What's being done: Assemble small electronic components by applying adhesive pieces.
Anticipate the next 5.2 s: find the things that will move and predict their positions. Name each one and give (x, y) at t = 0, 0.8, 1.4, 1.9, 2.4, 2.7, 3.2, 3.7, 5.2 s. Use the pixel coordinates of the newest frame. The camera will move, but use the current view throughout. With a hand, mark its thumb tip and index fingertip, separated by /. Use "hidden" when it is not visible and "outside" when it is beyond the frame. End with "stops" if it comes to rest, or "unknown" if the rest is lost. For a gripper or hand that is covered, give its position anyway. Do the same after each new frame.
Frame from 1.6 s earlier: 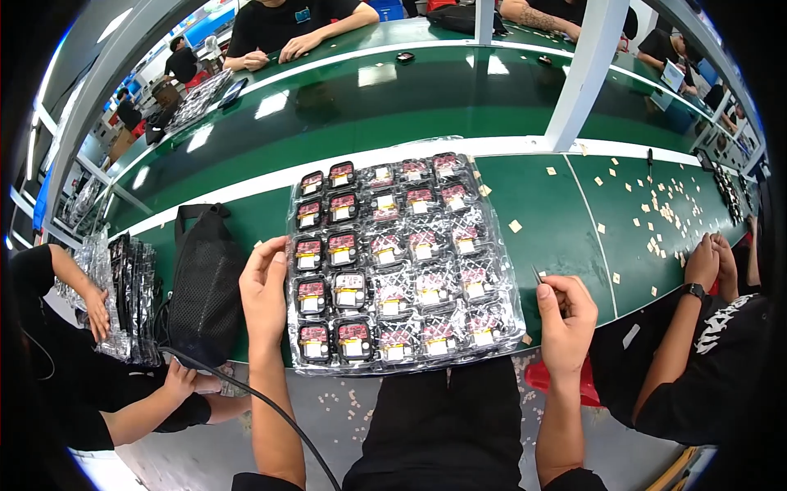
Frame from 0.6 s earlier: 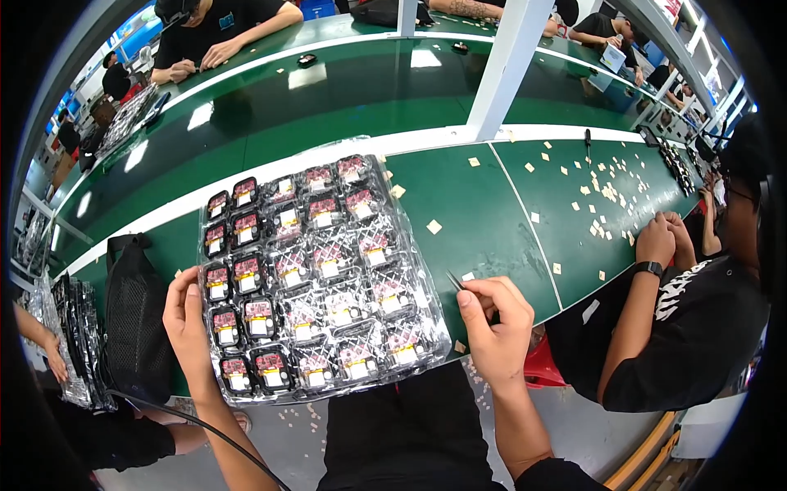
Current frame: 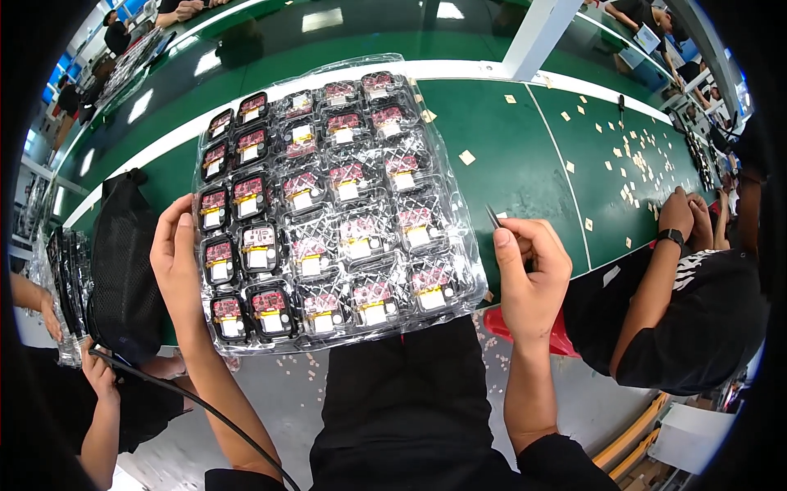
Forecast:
metal tweezers: (496, 221) (488, 224) (485, 226) (561, 207) (568, 221) (558, 241) (481, 392) (443, 366) (493, 300)
black casing with red circuit board: hidden hidden (580, 194) (580, 194) (552, 210) (537, 229) (433, 394) (399, 382) (343, 380)
left hand: (184, 213)/(192, 198) (185, 218)/(192, 203) (181, 222)/(183, 202) (206, 302)/(182, 267) (388, 390)/(387, 383) (420, 396)/(422, 388) (435, 431)/(417, 347) (400, 434)/(384, 333) (368, 418)/(318, 334)
right hand: (496, 233)/(503, 225) (492, 236)/(499, 227) (493, 237)/(496, 233) (547, 217)/(565, 208) (543, 221)/(570, 220) (535, 240)/(556, 225) (423, 428)/(463, 376) (419, 381)/(442, 344) (468, 312)/(486, 296)

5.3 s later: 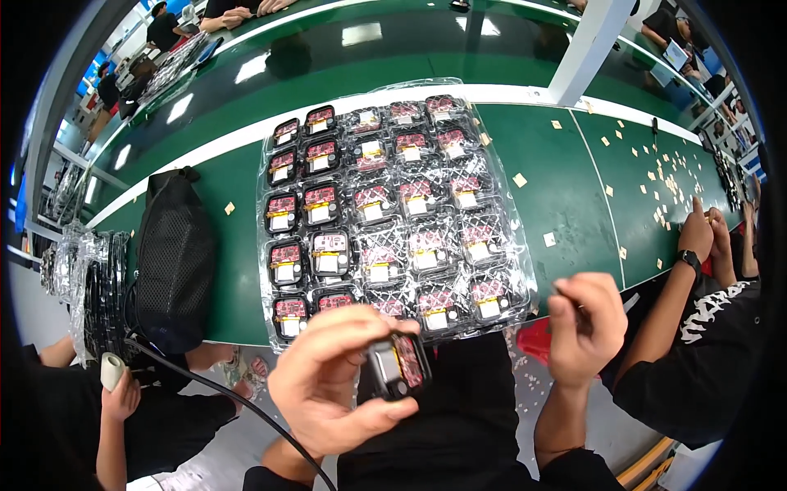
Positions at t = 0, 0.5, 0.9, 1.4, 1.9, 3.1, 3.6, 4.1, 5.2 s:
metal tweezers: (559, 292) (551, 253) (551, 254) (554, 253) (541, 238) (534, 242) (535, 242) (537, 242) (619, 229)
black casing with red circuit board: (398, 366) (357, 112) (366, 105) (360, 109) stops
left hand: (417, 406)/(377, 324) (375, 117)/(354, 110) (375, 129)/(364, 119) (294, 101)/(296, 89) (252, 133)/(263, 130) (251, 139)/(261, 136) (250, 140)/(260, 135) (251, 141)/(260, 133) (234, 146)/(238, 122)
right hand: (540, 300)/(556, 286) (550, 260)/(558, 254) (549, 258)/(558, 251) (551, 256)/(560, 249) (542, 240)/(549, 240) (535, 247)/(542, 244) (535, 247)/(543, 245) (537, 248)/(544, 245) (610, 232)/(622, 231)

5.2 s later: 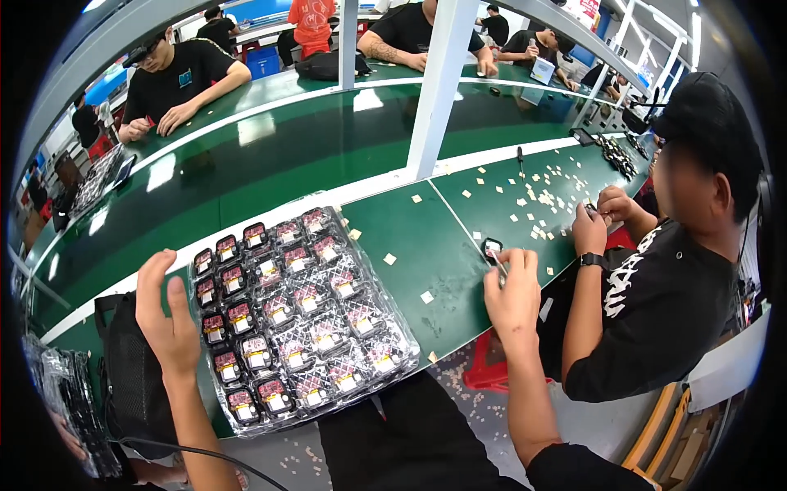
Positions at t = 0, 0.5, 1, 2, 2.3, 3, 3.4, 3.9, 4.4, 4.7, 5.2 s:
metal tweezers: (498, 263) (475, 333) (423, 426) (388, 396) (390, 396) (391, 398) (392, 399) (377, 401) (443, 269) (432, 275) (427, 281)
black casing with red circuit board: (492, 248) (437, 311) (387, 395) (363, 411) (370, 413) (370, 415) (371, 414) (362, 414) (293, 304) (275, 212) (286, 218)
left hand: (172, 276)/(171, 255) (385, 417)/(372, 390) (384, 408)/(371, 375) (370, 440)/(344, 385) (390, 442)/(354, 389) (393, 441)/(357, 390) (393, 440)/(358, 392) (381, 438)/(343, 392) (312, 324)/(272, 274) (292, 221)/(274, 207) (300, 236)/(285, 223)
right hand: (490, 269)/(502, 263) (436, 335)/(460, 302) (388, 414)/(415, 397) (398, 398)/(400, 391) (397, 398)/(401, 391) unknown

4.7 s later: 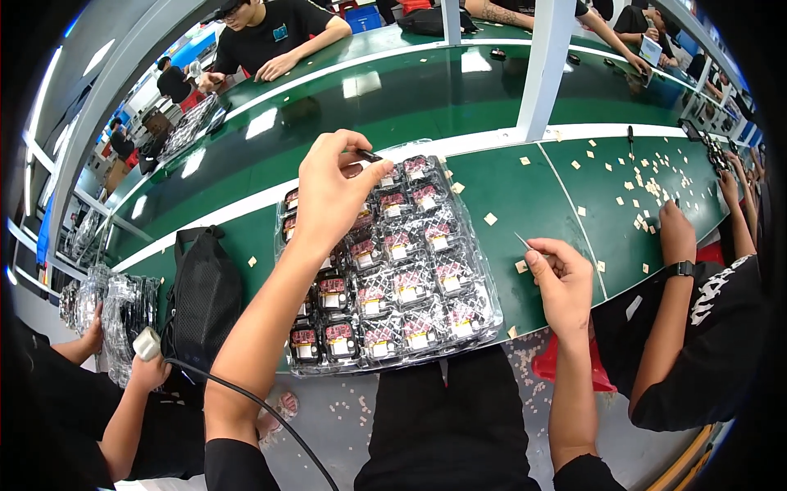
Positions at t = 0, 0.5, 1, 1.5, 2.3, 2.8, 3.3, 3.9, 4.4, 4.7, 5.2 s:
metal tweezers: (526, 244) (519, 249) (584, 248) (553, 284) (470, 358) (473, 365) (469, 367) (472, 364) (467, 365) (464, 364) (532, 311)
black casing with red circuit board: hidden hidden (584, 241) (514, 351) (443, 372) (449, 379) (449, 380) (449, 377) (447, 378) (446, 378) (385, 371)
left hand: (386, 168)/(369, 153) (394, 185)/(381, 170) (438, 327)/(448, 263) (486, 409)/(460, 341) (436, 402)/(429, 339) (441, 409)/(428, 348) (445, 411)/(432, 351) (447, 406)/(432, 346) (446, 404)/(429, 349) (444, 404)/(428, 349) (378, 417)/(360, 337)
right hand: (528, 255)/(529, 244) (523, 259)/(525, 248) (565, 252)/(590, 234) (493, 383)/(537, 329) (475, 365)/(482, 352) (483, 365)/(482, 358) (470, 372)/(480, 359) (477, 368)/(484, 358) (478, 368)/(482, 360) (480, 367)/(478, 359) (516, 307)/(522, 292)

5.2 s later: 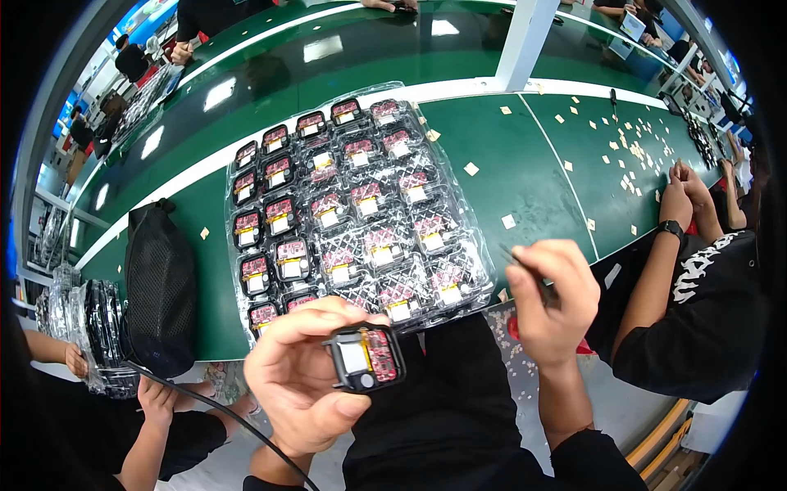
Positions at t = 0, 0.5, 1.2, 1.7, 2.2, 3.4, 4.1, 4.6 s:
metal tweezers: (529, 273) (513, 230) (509, 230) (513, 223) (502, 214) (498, 185) (491, 180) (485, 172)
black casing with red circuit board: (366, 357) (373, 99) (385, 101) stops
left hand: (365, 418)/(330, 316) (377, 106)/(363, 94) (376, 115)/(381, 95) (224, 126)/(233, 122) (218, 144)/(234, 141) stops
right hand: (509, 268)/(517, 251) (509, 233)/(515, 219) (508, 234)/(511, 220) (509, 228)/(516, 216) (504, 220)/(507, 208) (492, 183)/(498, 185) (490, 181)/(500, 188) (497, 161)/(512, 164)

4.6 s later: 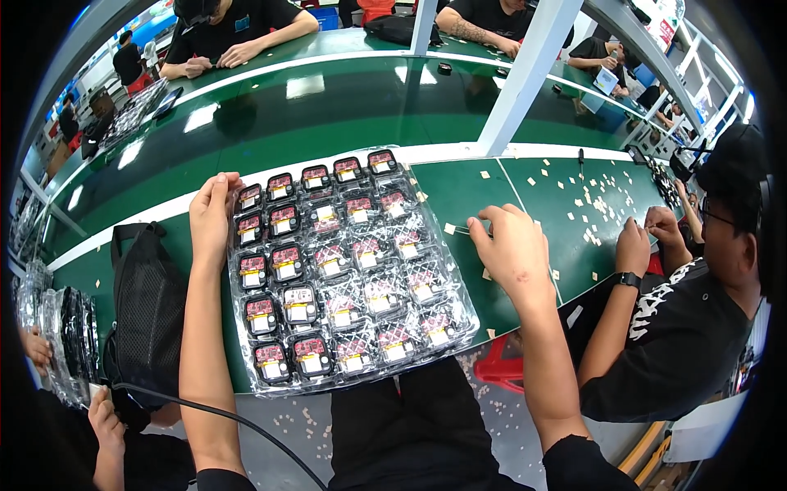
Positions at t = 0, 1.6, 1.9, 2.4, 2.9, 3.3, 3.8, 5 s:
metal tweezers: (465, 230) (458, 225) (457, 222) (459, 221) (455, 220) (454, 220) (452, 220) (451, 228)
right hand: (476, 220)/(488, 223) (464, 221)/(474, 227) (466, 217)/(477, 222) (471, 217)/(479, 220) (468, 216)/(472, 220) (467, 217)/(471, 220) (464, 217)/(467, 221) (456, 234)/(469, 236)

